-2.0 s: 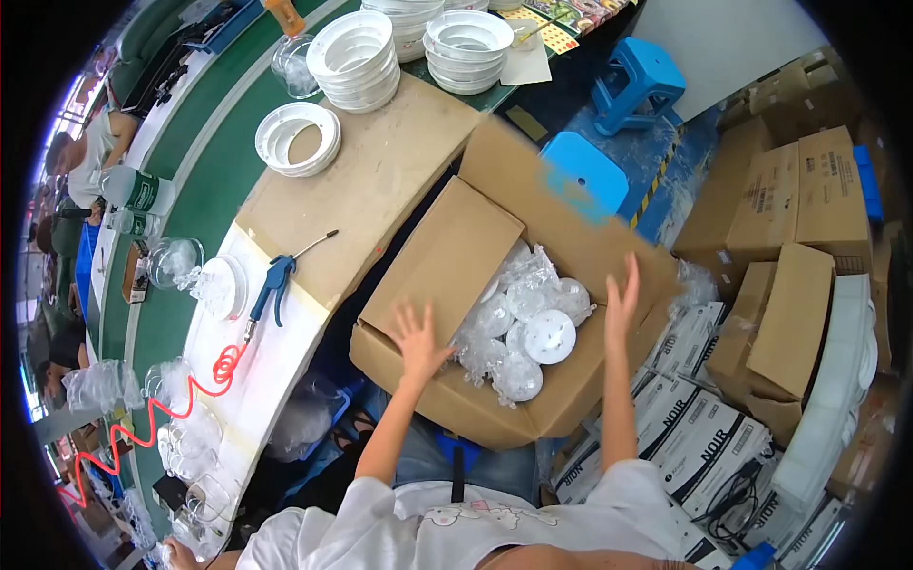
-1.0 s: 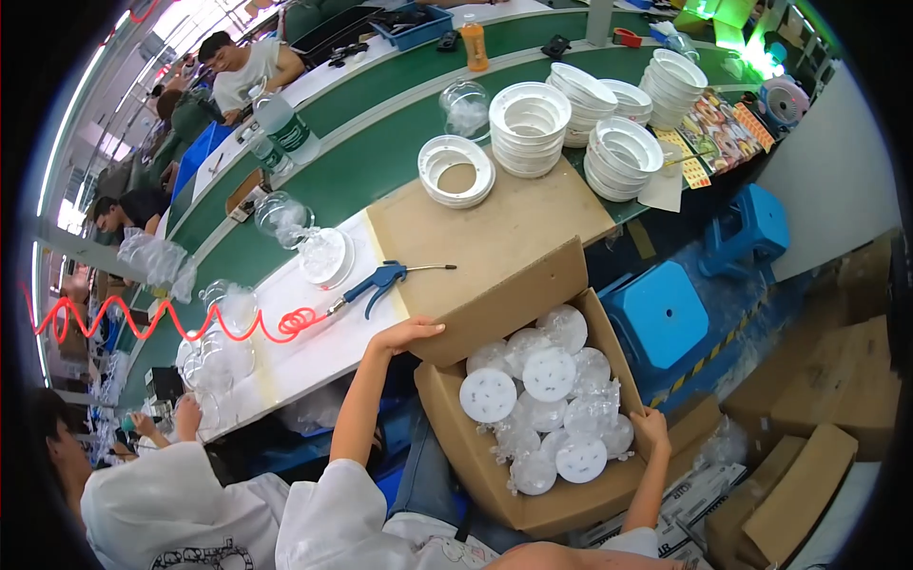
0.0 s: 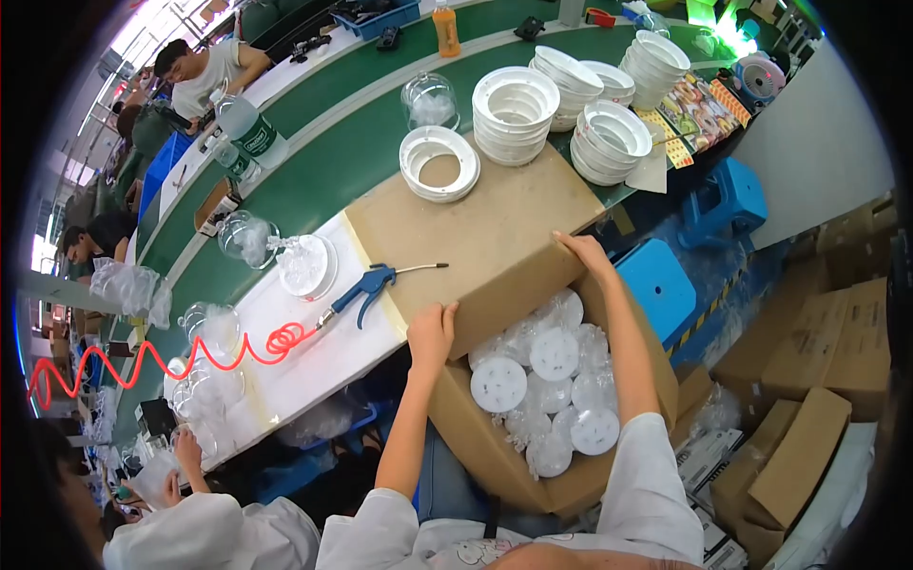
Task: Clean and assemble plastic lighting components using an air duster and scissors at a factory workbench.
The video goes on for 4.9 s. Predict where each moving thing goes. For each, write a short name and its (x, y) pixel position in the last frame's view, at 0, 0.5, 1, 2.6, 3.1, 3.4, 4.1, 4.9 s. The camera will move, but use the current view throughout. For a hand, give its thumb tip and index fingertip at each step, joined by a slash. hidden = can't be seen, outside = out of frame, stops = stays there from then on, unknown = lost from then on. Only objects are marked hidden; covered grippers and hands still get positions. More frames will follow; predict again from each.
blue air duster gun: (368, 285) (368, 285) (368, 285) (368, 285) (427, 326) (558, 528) (627, 484) (566, 441)
left hand: (456, 304)/(445, 314) (441, 304)/(433, 321) (442, 325)/(436, 328) (443, 369)/(436, 357) (415, 347)/(417, 327) (510, 487)/(554, 486) (450, 533)/(461, 541) (470, 461)/(475, 451)
right hand: (557, 232)/(558, 244) (542, 243)/(553, 252) (542, 250)/(556, 264) (612, 331)/(623, 318) (517, 477)/(524, 455) (525, 521)/(530, 455) (605, 456)/(602, 450) (538, 461)/(528, 452)

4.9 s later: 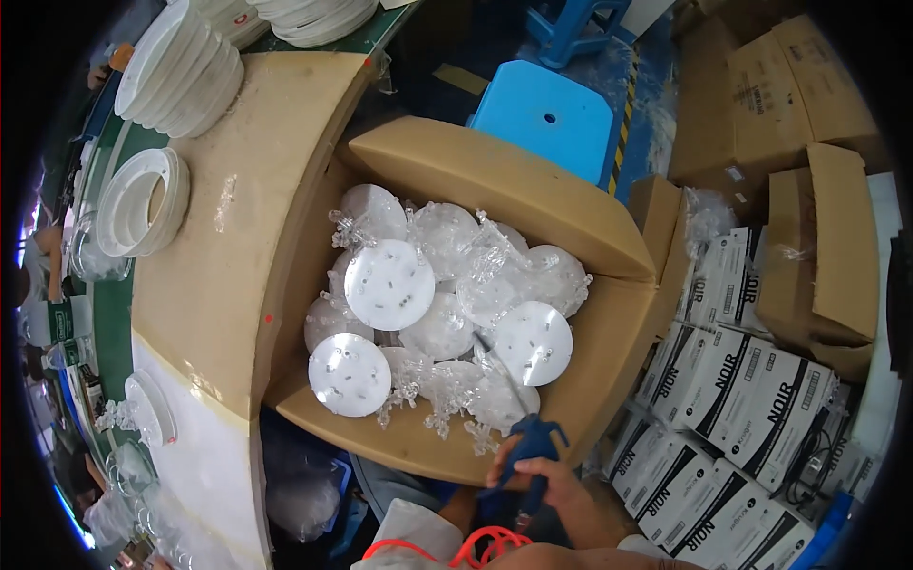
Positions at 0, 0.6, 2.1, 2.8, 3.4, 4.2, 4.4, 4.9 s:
blue air duster gun: (531, 449) (478, 484) (517, 528) (496, 511) (498, 501) (480, 505) (496, 503) (469, 519)
clear plastic ornament with white round base: (389, 284) (389, 284) (422, 295) (441, 294) (430, 299) stops
left hand: (472, 444)/(470, 429) (426, 468)/(428, 456) (379, 281)/(406, 265) (390, 273)/(429, 257) (375, 278)/(418, 260) (380, 280)/(416, 258) stops
right hand: (519, 466)/(499, 457) (446, 478)/(435, 439) (484, 495)/(481, 472) (473, 483)/(478, 471) (478, 476)/(483, 463) (467, 482)/(473, 464) (480, 474)/(485, 459) (463, 489)/(468, 475)

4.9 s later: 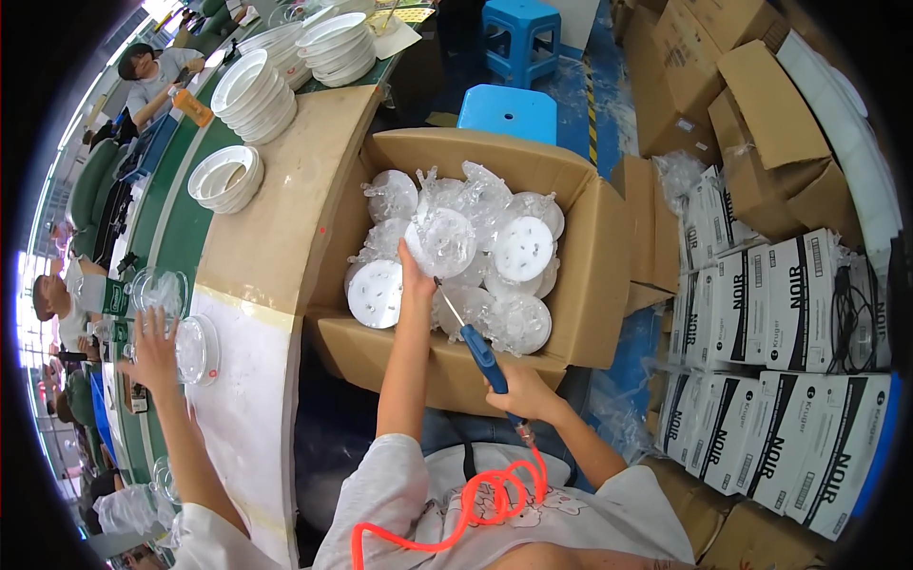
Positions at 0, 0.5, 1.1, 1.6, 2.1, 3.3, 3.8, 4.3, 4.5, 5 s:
blue air duster gun: (484, 359) (475, 355) (493, 351) (505, 356) (500, 352) (515, 342) (525, 352) (530, 347) (532, 349) (557, 358)
clear plastic ornament with white round base: (441, 242) (442, 242) (434, 242) (436, 243) (437, 242) (438, 243) (362, 237) (257, 272) stops
left hand: (397, 239)/(423, 225) (404, 237)/(429, 224) (387, 240)/(421, 220) (395, 236)/(424, 223) (396, 237)/(425, 223) (395, 239)/(426, 224) (315, 239)/(347, 220) (208, 279)/(228, 268) (204, 285)/(234, 290) (515, 274)/(495, 244)
right hand: (489, 394)/(493, 382) (482, 389)/(485, 371) (496, 385)/(498, 367) (501, 391)/(504, 383) (503, 386)/(506, 371) (510, 379)/(515, 366) (519, 398)/(513, 385) (524, 389)/(516, 374) (524, 392)/(518, 377) (543, 397)/(542, 383)

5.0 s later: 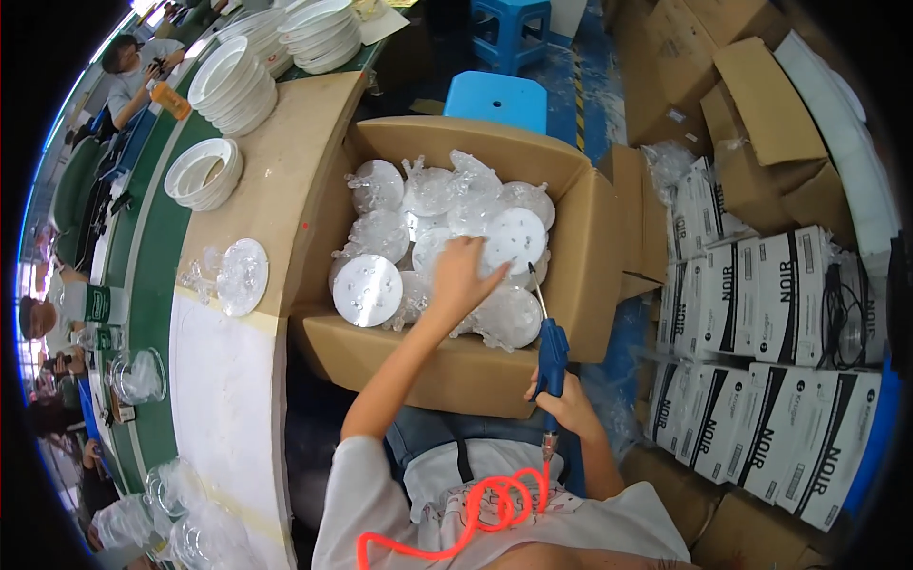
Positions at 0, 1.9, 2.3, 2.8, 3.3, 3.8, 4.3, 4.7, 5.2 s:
blue air duster gun: (551, 355) (423, 360) (425, 366) (411, 375) (432, 379) outside (510, 537) (482, 523) (483, 506)
clear plastic ornament with white round base: (514, 239) (450, 233) (438, 217) (428, 223) (428, 215) (421, 241) (389, 345) (383, 395) (402, 398)
left hand: (506, 270)/(485, 238) (428, 258)/(416, 219) (412, 212)/(427, 203) (404, 222)/(416, 208) (404, 213)/(420, 203) (392, 243)/(406, 224) (410, 315)/(417, 333) (385, 360)/(392, 369) (395, 359)/(408, 364)
right hand: (537, 394)/(536, 380) (425, 407)/(427, 385) (426, 413)/(429, 392) (414, 419)/(421, 413) (428, 416)/(434, 408) outside (488, 567)/(474, 545) (477, 559)/(456, 538) (477, 542)/(463, 526)

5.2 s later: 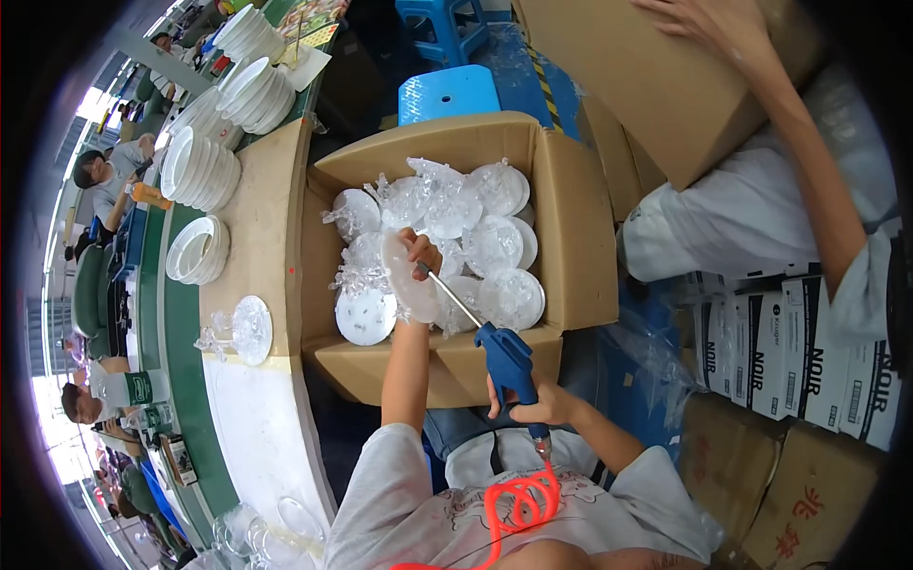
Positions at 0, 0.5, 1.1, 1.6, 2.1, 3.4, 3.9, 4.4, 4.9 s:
blue air duster gun: (508, 363) (557, 332) (540, 327) (536, 325) (533, 323) (538, 340) (493, 343) (451, 357) (455, 364)
clear plastic ornament with white round base: (408, 276) (475, 272) (480, 292) (482, 301) (480, 304) (453, 294) (384, 243) (386, 241) (394, 235)
left hand: (396, 243)/(405, 240) (442, 247)/(459, 233) (460, 260)/(474, 252) (459, 273)/(478, 268) (459, 284)/(477, 265) (433, 263)/(463, 245) (356, 247)/(372, 237) (349, 252)/(357, 240) (362, 239)/(375, 231)
right hand: (514, 414)/(493, 395) (550, 382)/(534, 357) (530, 372)/(515, 352) (525, 365)/(512, 347) (520, 362)/(510, 346) (533, 389)/(521, 373) (491, 389)/(488, 382) (462, 401)/(458, 388) (466, 407)/(464, 390)

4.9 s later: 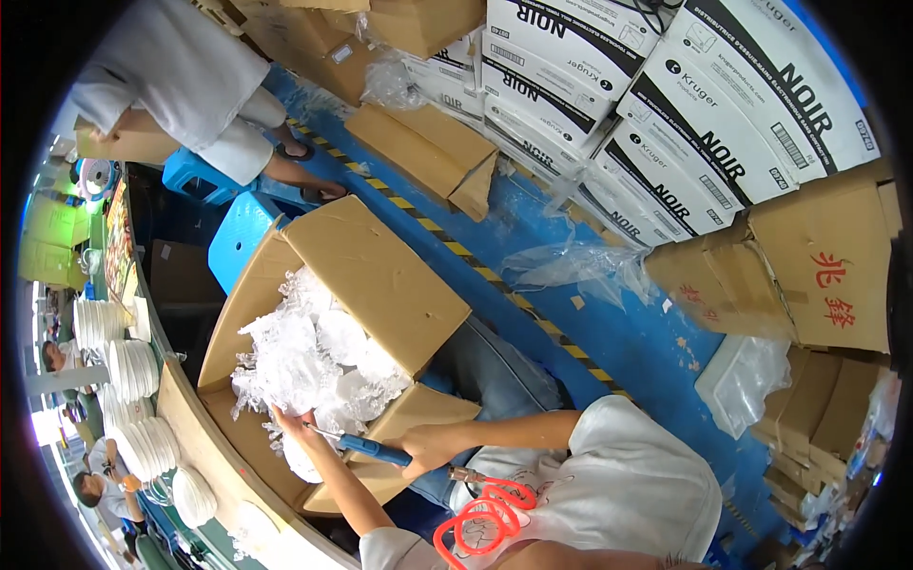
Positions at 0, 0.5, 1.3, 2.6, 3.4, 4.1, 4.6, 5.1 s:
blue air duster gun: (374, 450) (365, 463) (397, 431) (374, 424) (363, 441) (373, 417) (368, 421) (357, 403)
clear plastic ornament with white round base: (285, 378) (279, 386) (269, 388) stops
left hand: (267, 403)/(273, 385) (264, 416)/(266, 400) (250, 407)/(250, 381) (254, 413)/(258, 380) stops
right hand: (407, 473)/(399, 461) (400, 485)/(382, 471) (424, 454)/(421, 445) (404, 447)/(399, 434) (393, 461)/(386, 446) (403, 441)/(396, 429) (398, 442)/(391, 429) (389, 424)/(387, 414)

